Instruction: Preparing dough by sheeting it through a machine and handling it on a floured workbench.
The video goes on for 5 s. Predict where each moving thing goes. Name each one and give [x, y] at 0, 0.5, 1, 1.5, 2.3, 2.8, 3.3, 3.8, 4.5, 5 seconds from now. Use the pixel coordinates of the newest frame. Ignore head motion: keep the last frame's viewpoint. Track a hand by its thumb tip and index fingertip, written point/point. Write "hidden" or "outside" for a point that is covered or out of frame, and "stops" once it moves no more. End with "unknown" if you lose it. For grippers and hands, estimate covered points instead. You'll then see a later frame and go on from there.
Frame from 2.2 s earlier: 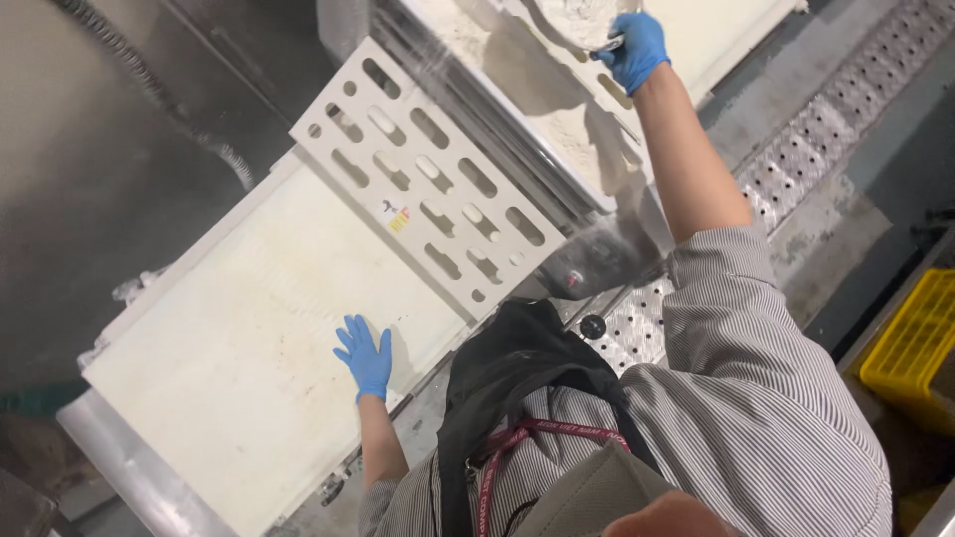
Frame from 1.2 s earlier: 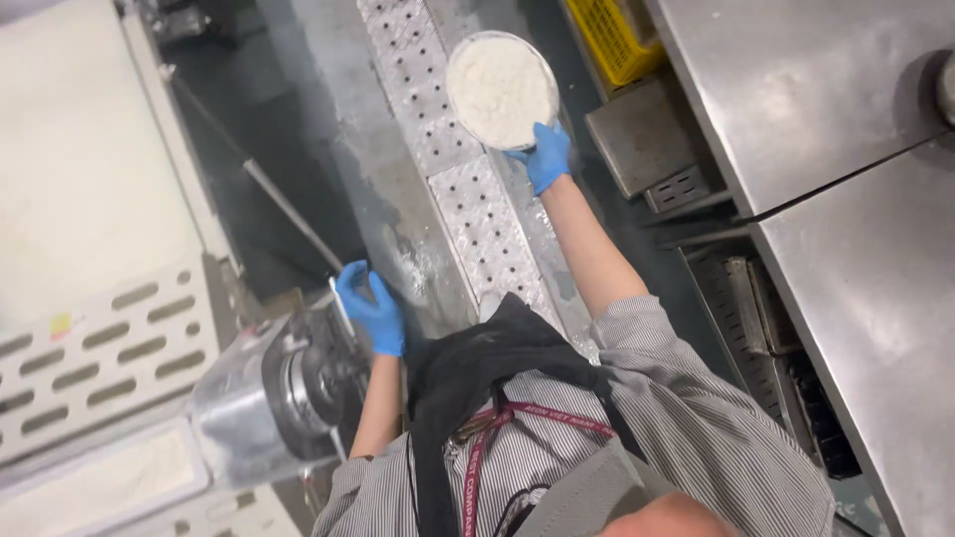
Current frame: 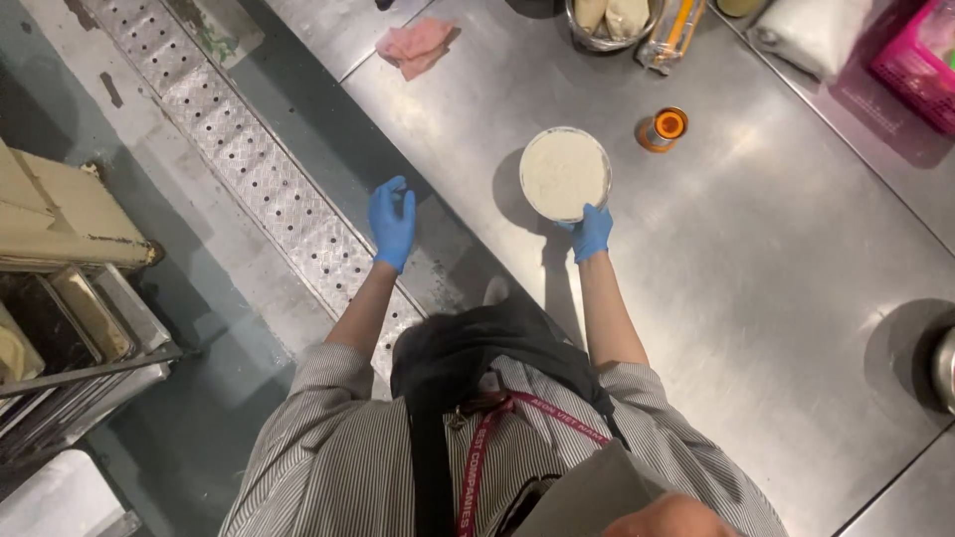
metal bowl of flour: [564, 175] [505, 61] [468, 21] outside outside stops
pink cloth: [416, 45] [435, 16] outside outside outside stops
metal bowl of ham and cheese: hidden outside outside outside outside outside outside [776, 8] [774, 18] [774, 18]
metal bowl of dough pieces: [612, 18] [612, 18] [612, 18] [612, 18] [633, 18] [618, 17] [740, 147] [813, 176] stops
clear plastic package with orange label: [673, 33] [673, 33] [673, 33] [673, 33] [673, 33] [673, 33] [673, 33] [673, 33] [709, 53] [722, 80]
left hand: [408, 193]/[399, 179] [434, 49]/[422, 6] outside outside outside outside outside/[582, 6] [728, 81]/[728, 98] [703, 61]/[713, 26] outside
right hand: [583, 205]/[595, 184] [532, 128]/[542, 114] [496, 120]/[511, 115] [494, 104]/[510, 102] [606, 68]/[598, 68] [608, 61]/[604, 63] [736, 171]/[732, 168] [663, 231]/[668, 221] [608, 201]/[609, 189] [548, 77]/[543, 75]

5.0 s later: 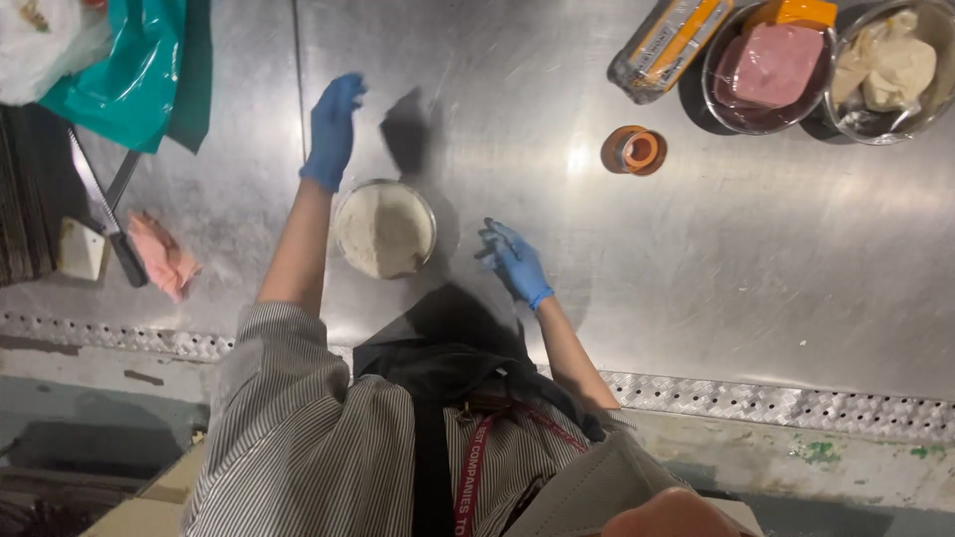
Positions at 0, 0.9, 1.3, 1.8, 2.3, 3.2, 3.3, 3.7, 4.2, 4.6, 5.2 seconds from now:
metal bowl of flour: [385, 228] [405, 56] [387, 0] [387, 0] [387, 0] hidden hidden hidden hidden hidden hidden
orange spray can: [634, 149] [665, 136] [523, 45] [493, 10] [493, 10] hidden hidden hidden hidden hidden hidden
left hand: [346, 82]/[361, 77] [368, 97]/[410, 87] [360, 80]/[394, 73] [423, 225]/[422, 207] [668, 361]/[680, 332] outside outside outside/[947, 290] outside outside outside
right hand: [498, 236]/[487, 224] [660, 131]/[683, 129] [520, 70]/[531, 46] [578, 301]/[602, 287] [681, 457]/[709, 458] [949, 460]/[946, 473] outside outside outside outside outside

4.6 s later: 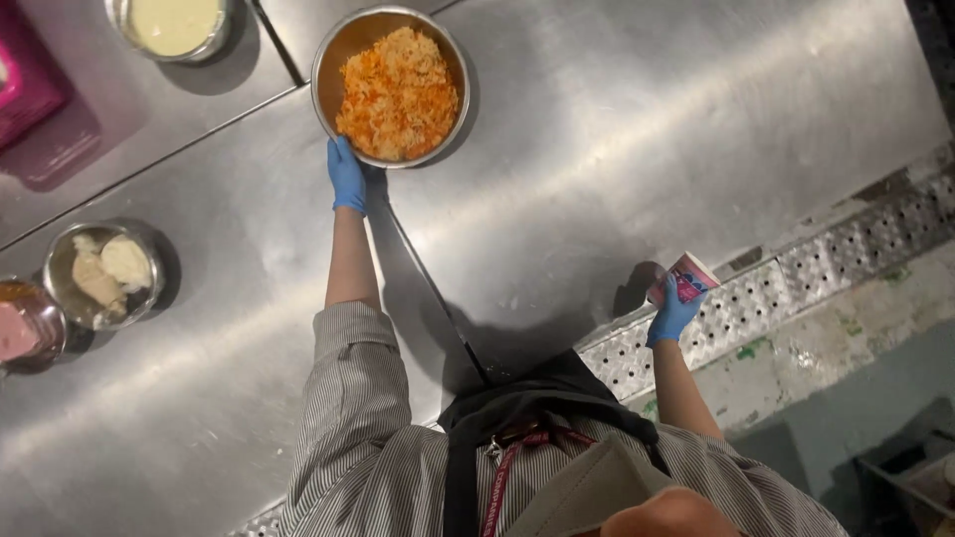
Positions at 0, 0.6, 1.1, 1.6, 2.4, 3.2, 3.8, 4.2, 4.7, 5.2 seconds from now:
large metal bowl of orange shredded food: [391, 87] [508, 9] stops
pink and white paper cup: [683, 282] [759, 214] [888, 113] outside outside outside outside outside outside outside
left hand: [339, 134]/[341, 129] [736, 199]/[745, 216] [923, 91]/[924, 110] outside outside outside outside outside outside outside
right hand: [668, 276]/[693, 271] [773, 210]/[775, 204] [889, 112]/[868, 130] outside outside outside outside outside outside outside

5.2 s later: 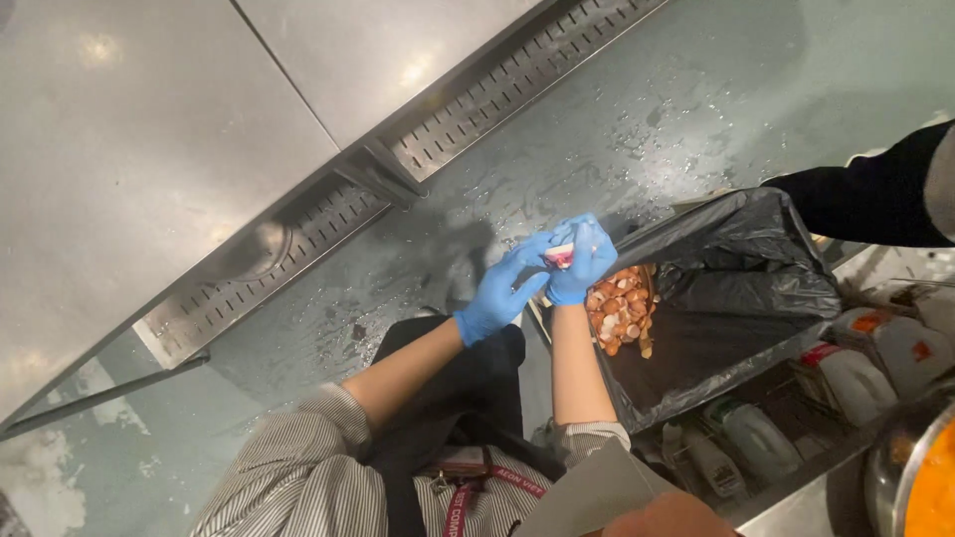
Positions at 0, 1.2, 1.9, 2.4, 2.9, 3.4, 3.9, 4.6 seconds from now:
pink and white paper cup: [560, 255] [591, 265] [600, 245] [635, 278] [635, 278] hidden hidden hidden
left hand: [545, 279]/[549, 253] [595, 254]/[585, 247] [578, 227]/[571, 211] [421, 266]/[416, 261] [275, 483]/[276, 500] [171, 452]/[176, 460] outside outside
right hand: [582, 228]/[562, 241] [624, 222]/[607, 237] [638, 215]/[623, 224] [679, 271]/[687, 262] [420, 236]/[435, 247] [138, 294]/[111, 265] [120, 324]/[133, 288] outside

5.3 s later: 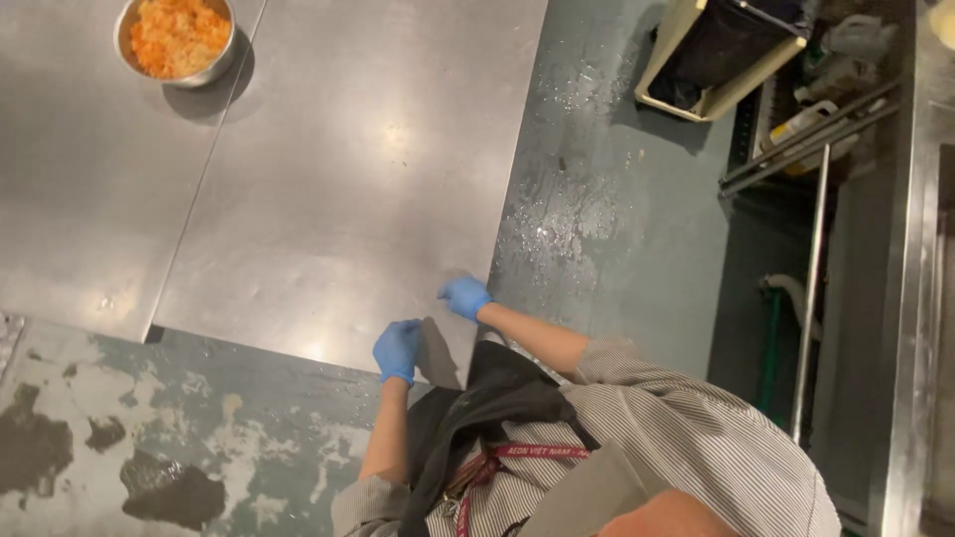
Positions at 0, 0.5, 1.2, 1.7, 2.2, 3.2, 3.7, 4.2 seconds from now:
left hand: [416, 323]/[416, 321] [367, 348]/[373, 318] [304, 266]/[274, 220] outside outside [503, 263]/[454, 227] [516, 193]/[465, 170] [541, 162]/[496, 167]
right hand: [444, 302]/[438, 297] [376, 303]/[360, 301] [332, 261]/[292, 236] [619, 195]/[648, 179] [462, 215]/[456, 180] [610, 172]/[599, 161] [577, 50]/[559, 48] [537, 42]/[521, 20]

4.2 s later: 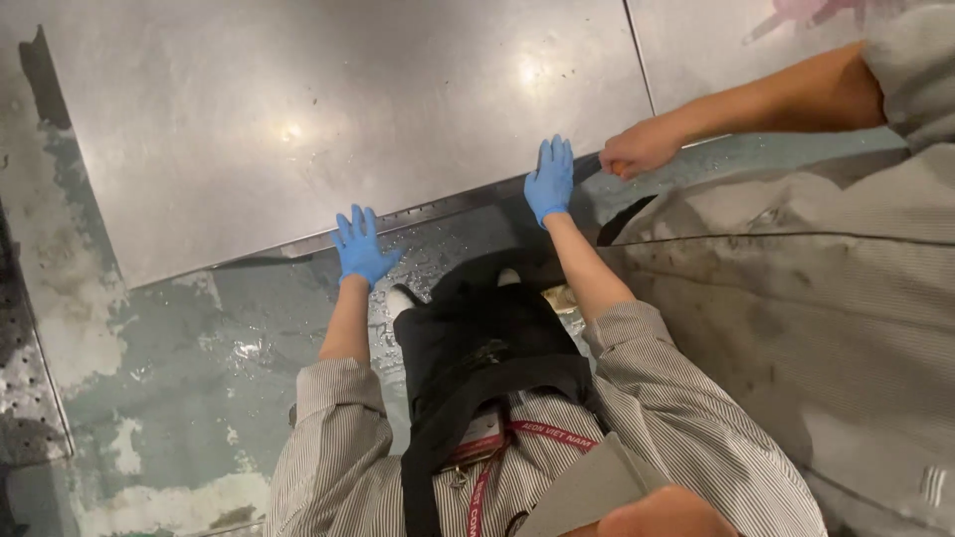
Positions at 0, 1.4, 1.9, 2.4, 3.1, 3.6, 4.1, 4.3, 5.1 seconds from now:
left hand: [403, 250]/[366, 207] [220, 402]/[196, 396] outside unknown
right hand: [530, 174]/[541, 142] [386, 209]/[393, 184] [360, 167]/[381, 158] [162, 116]/[162, 103] [117, 59]/[127, 77] outside outside outside outside

